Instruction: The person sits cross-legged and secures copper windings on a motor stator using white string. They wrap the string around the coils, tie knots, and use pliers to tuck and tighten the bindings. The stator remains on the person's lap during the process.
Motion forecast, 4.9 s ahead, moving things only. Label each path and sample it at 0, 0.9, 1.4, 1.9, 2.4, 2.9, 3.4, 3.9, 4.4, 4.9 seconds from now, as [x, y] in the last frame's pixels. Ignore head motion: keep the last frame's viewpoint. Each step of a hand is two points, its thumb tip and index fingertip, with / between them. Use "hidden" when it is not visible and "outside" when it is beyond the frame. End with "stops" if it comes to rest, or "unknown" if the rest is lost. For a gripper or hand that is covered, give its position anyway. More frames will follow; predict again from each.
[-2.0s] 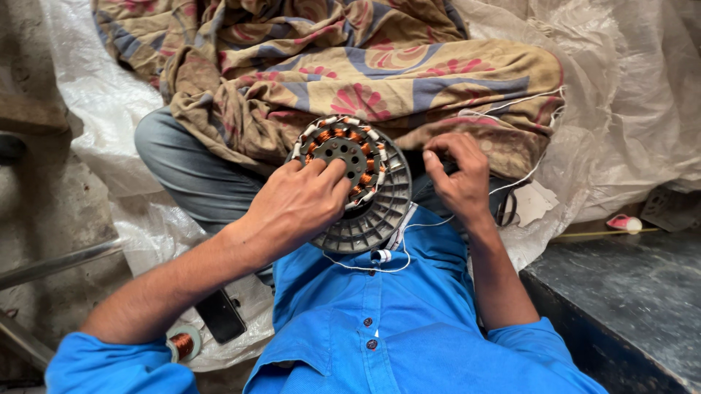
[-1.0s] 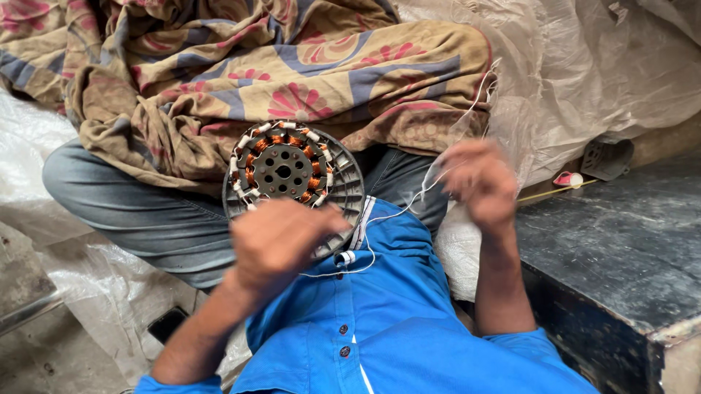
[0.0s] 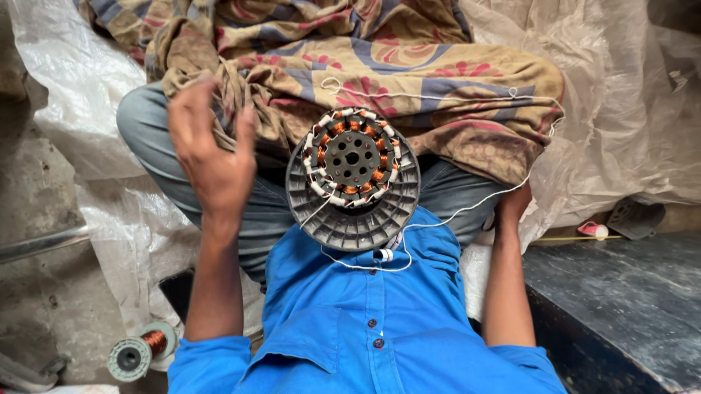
white binding string: [460, 98] [460, 98] [446, 105] [448, 91] stops
large metal scissors: hidden [480, 107] [588, 32] [594, 73] [455, 120] [442, 130] [447, 132] [446, 131] [447, 132] [443, 128]
left hand: [253, 110]/[211, 74] [328, 214]/[348, 121] [332, 211]/[330, 139] [329, 215]/[326, 144] [336, 210]/[325, 191] [330, 208]/[329, 187] stops
right hand: [515, 162]/[518, 154] [413, 150]/[422, 113] [561, 64]/[580, 37] [557, 91]/[560, 54] [398, 167]/[386, 127] [395, 168]/[380, 132] [408, 163]/[375, 134] [397, 166]/[375, 136] [401, 162]/[378, 133] [393, 164]/[367, 133]

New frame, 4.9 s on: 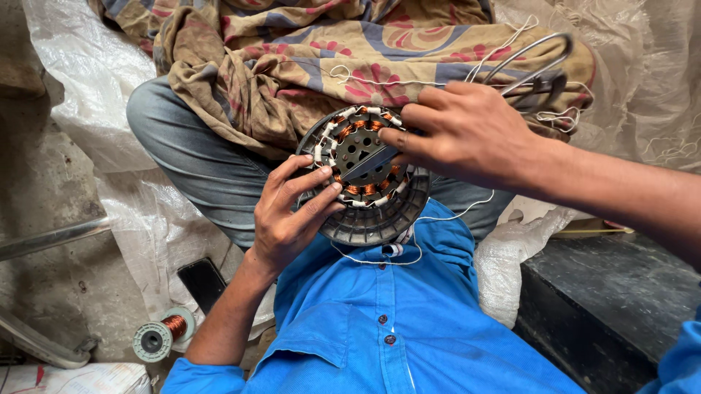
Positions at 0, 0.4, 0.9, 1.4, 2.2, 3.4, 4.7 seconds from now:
motor stator with copper windings: [364, 156] [364, 157] [363, 158] [364, 158] [363, 155] [350, 167] [349, 164]
large metal scissors: [460, 124] [465, 131] [455, 135] [453, 129] [457, 137] [474, 243] [453, 228]
left hand: [340, 206]/[340, 186] [342, 202]/[328, 180] [342, 203]/[328, 183] [342, 205]/[326, 184] [342, 203]/[336, 183] [394, 205]/[361, 157] [387, 210]/[373, 186]
right hand: [405, 162]/[378, 129] [419, 154]/[389, 130] [400, 173]/[395, 143] [414, 162]/[387, 137] [409, 175]/[393, 144] [439, 240]/[424, 195] [424, 222]/[415, 188]

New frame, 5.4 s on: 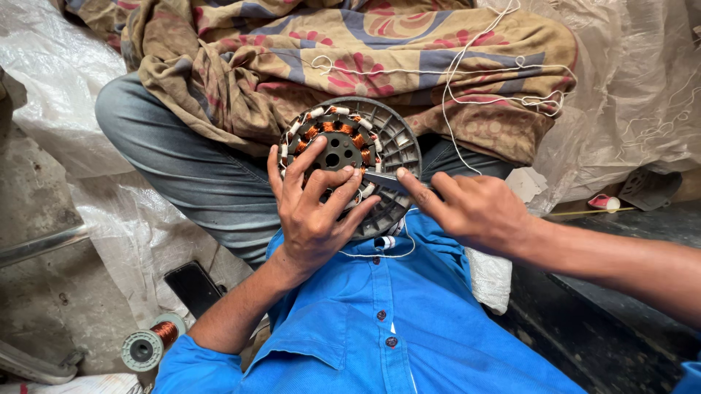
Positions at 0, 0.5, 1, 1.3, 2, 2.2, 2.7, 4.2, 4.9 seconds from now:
motor stator with copper windings: [332, 160] [334, 159] [332, 158] [332, 159] [341, 153] [344, 158] [345, 155] [342, 162] [341, 165]
white binding string: [450, 73] [450, 73] [450, 73] [450, 73] [450, 73] [450, 73] [450, 73] [448, 90] [443, 90]
large metal scissors: [444, 200] [449, 194] [450, 194] [444, 209] [689, 56] [604, 61] [502, 202] hidden hidden
left hand: [374, 201]/[360, 178] [374, 200]/[362, 180] [376, 200]/[364, 177] [377, 200]/[366, 177] [347, 209]/[358, 181] [344, 214]/[343, 192] [287, 63]/[285, 18] [342, 201]/[347, 188] [356, 203]/[346, 179]
right hand: [423, 206]/[403, 174] [430, 201]/[400, 169] [434, 195]/[401, 166] [410, 209]/[398, 175] outside/[677, 4] [590, 45]/[613, 28] [531, 152]/[539, 149] [378, 191]/[382, 179] [387, 168]/[396, 162]

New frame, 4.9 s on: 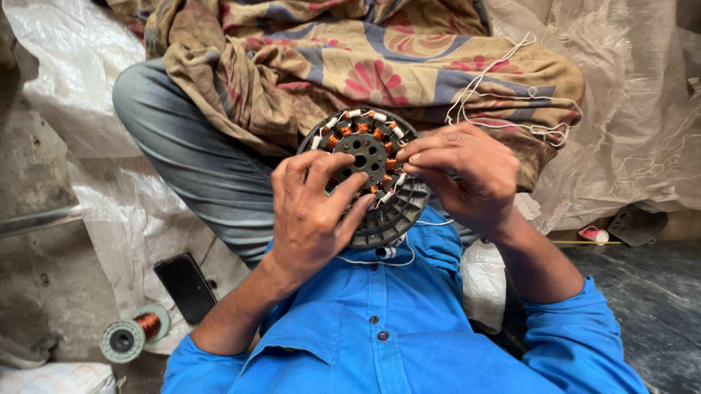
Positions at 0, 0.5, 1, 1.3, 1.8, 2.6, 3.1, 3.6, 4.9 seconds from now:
white binding string: [460, 101] [462, 101] [460, 101] [459, 100] [456, 100] [457, 100] [461, 99] [463, 99] [453, 206]
left hand: [369, 199]/[362, 174] [377, 203]/[374, 183] [376, 202]/[371, 188] [369, 205]/[367, 190] [355, 204]/[356, 192] [362, 202]/[364, 180] [365, 201]/[364, 184] [375, 214]/[371, 194] [395, 259]/[395, 248]
right hand: [405, 166]/[416, 160] [394, 175]/[407, 166] [396, 172]/[404, 164] [392, 177]/[402, 168] [380, 170]/[381, 159] [375, 177]/[374, 165] [380, 173]/[378, 161] [382, 184]/[381, 173] [340, 342]/[311, 324]

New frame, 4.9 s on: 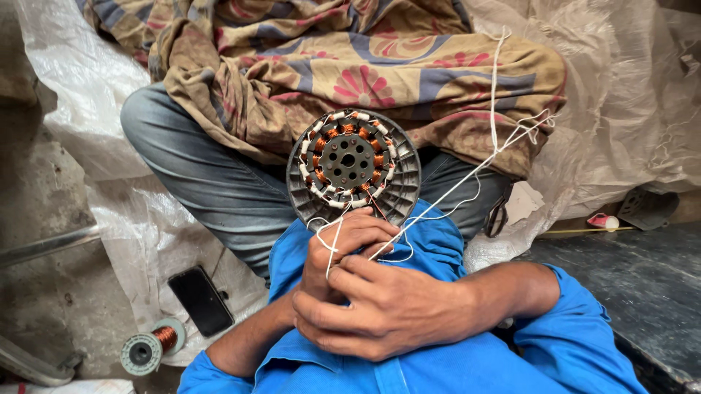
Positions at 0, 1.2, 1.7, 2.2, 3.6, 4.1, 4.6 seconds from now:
white binding string: [444, 197] [491, 173] [426, 175] [420, 173] [424, 174] [420, 170] [435, 178]
left hand: [388, 253]/[388, 242] [314, 281]/[364, 275] [297, 325]/[352, 325] [297, 309]/[353, 315] [319, 300]/[357, 310] [326, 322]/[361, 322] [360, 289]/[375, 298]
right hand: [337, 336]/[306, 321] [420, 228]/[404, 211] [579, 64]/[630, 39] [472, 156]/[470, 154] [482, 161]/[482, 158] [407, 195]/[417, 165] [593, 104]/[627, 87]

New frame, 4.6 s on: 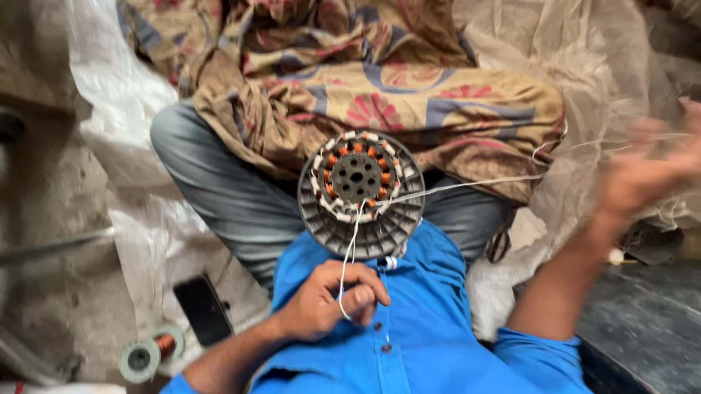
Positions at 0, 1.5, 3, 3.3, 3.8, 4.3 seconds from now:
motor stator with copper windings: [356, 176] [367, 163] [356, 167] [359, 165] stops
white binding string: [444, 188] [469, 177] [484, 183] [479, 168] [461, 189] [471, 202]
left hand: [368, 289]/[383, 301] [347, 190]/[343, 174] [365, 217]/[359, 190] [367, 216]/[362, 190] [368, 216]/[363, 191] [362, 215]/[362, 188]
right hand: [599, 122]/[631, 108] [374, 195]/[377, 186] [593, 140]/[630, 127] [412, 206]/[425, 172] [388, 243]/[389, 234] [384, 247]/[379, 240]

